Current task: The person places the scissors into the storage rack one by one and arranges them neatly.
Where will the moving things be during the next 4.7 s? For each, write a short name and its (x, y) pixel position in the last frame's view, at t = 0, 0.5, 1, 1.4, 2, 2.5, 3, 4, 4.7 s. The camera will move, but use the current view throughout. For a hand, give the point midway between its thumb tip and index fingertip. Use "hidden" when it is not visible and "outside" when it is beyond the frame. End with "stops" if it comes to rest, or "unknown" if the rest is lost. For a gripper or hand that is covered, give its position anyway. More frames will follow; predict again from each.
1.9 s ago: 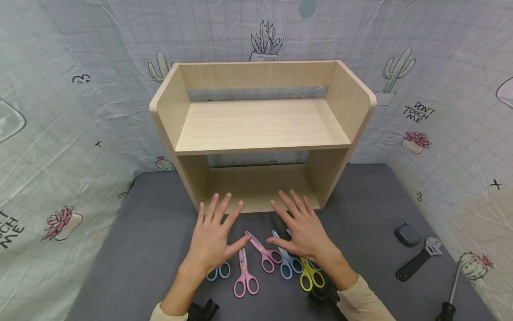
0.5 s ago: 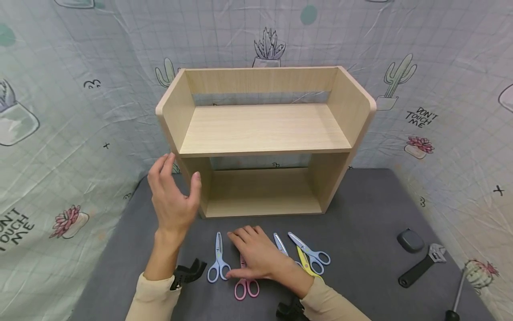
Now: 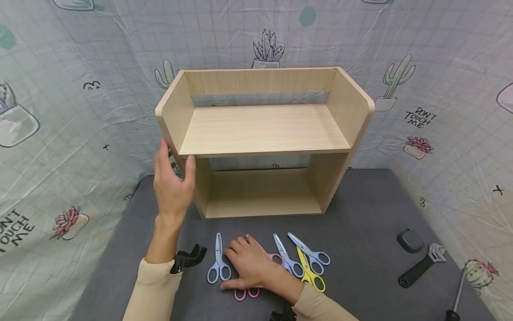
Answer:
right hand: (220, 271) (221, 275) (223, 272) (225, 274) (227, 272) (223, 270) (222, 272) (223, 273) (233, 261)

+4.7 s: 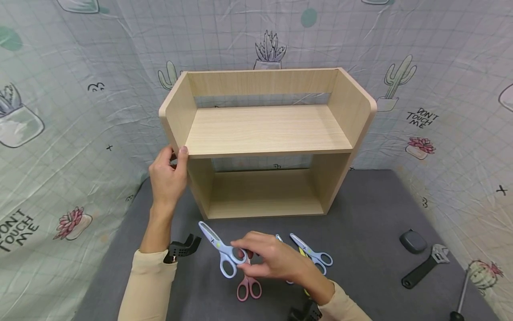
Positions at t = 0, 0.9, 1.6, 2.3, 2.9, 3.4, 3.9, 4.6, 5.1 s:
light blue craft scissors: (223, 249) (225, 184) (212, 143) (207, 139) (202, 138) stops
right hand: (234, 257) (235, 197) (218, 151) (210, 143) (204, 145) (202, 145) (201, 145) (208, 146) (213, 163)

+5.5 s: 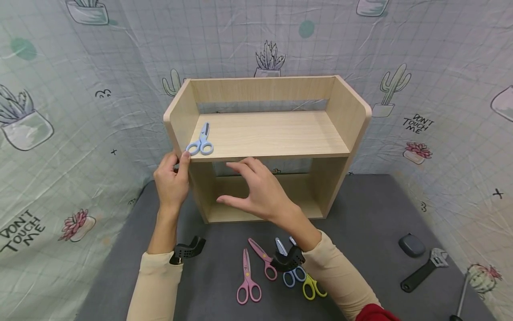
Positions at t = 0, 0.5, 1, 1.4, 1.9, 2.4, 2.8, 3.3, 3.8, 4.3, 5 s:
right hand: (222, 185) (228, 212) (236, 228) (239, 239) (243, 261) (244, 285) (245, 288) (248, 283) (247, 279) (250, 279) (247, 283)

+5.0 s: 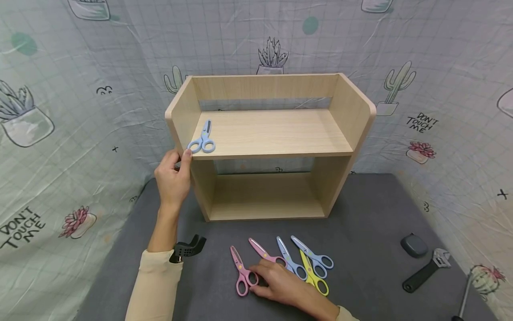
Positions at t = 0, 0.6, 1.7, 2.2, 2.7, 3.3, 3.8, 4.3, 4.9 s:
pink craft scissors: (242, 272) (241, 269) (241, 250) (241, 232) (239, 211) (237, 181) (233, 157) (232, 141) (232, 137)
right hand: (248, 282) (247, 280) (247, 262) (247, 246) (247, 227) (246, 196) (240, 172) (237, 152) (235, 146)

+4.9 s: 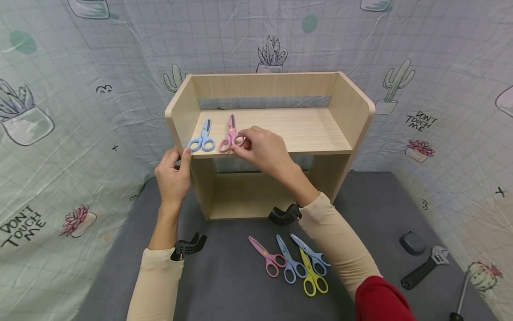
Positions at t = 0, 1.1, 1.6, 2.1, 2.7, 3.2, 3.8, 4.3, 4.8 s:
right hand: (235, 145) (230, 147) (231, 149) (231, 145) (236, 153) (240, 172) (250, 202) (257, 220) (263, 234)

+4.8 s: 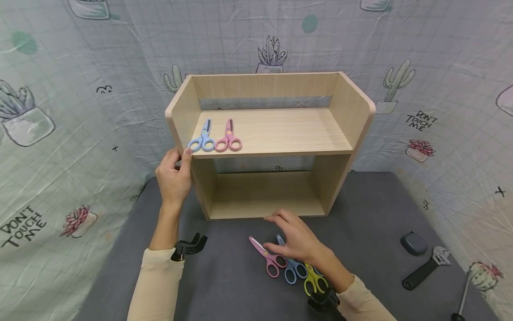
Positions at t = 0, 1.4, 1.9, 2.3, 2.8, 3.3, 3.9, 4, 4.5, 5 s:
pink craft scissors: (268, 256) (267, 256) (267, 257) (266, 256) (263, 260) (261, 261) (258, 262) (258, 262) (257, 260) (259, 255)
right hand: (263, 234) (272, 266) (274, 266) (273, 265) (272, 266) (268, 269) (264, 271) (264, 271) (263, 269) (264, 264)

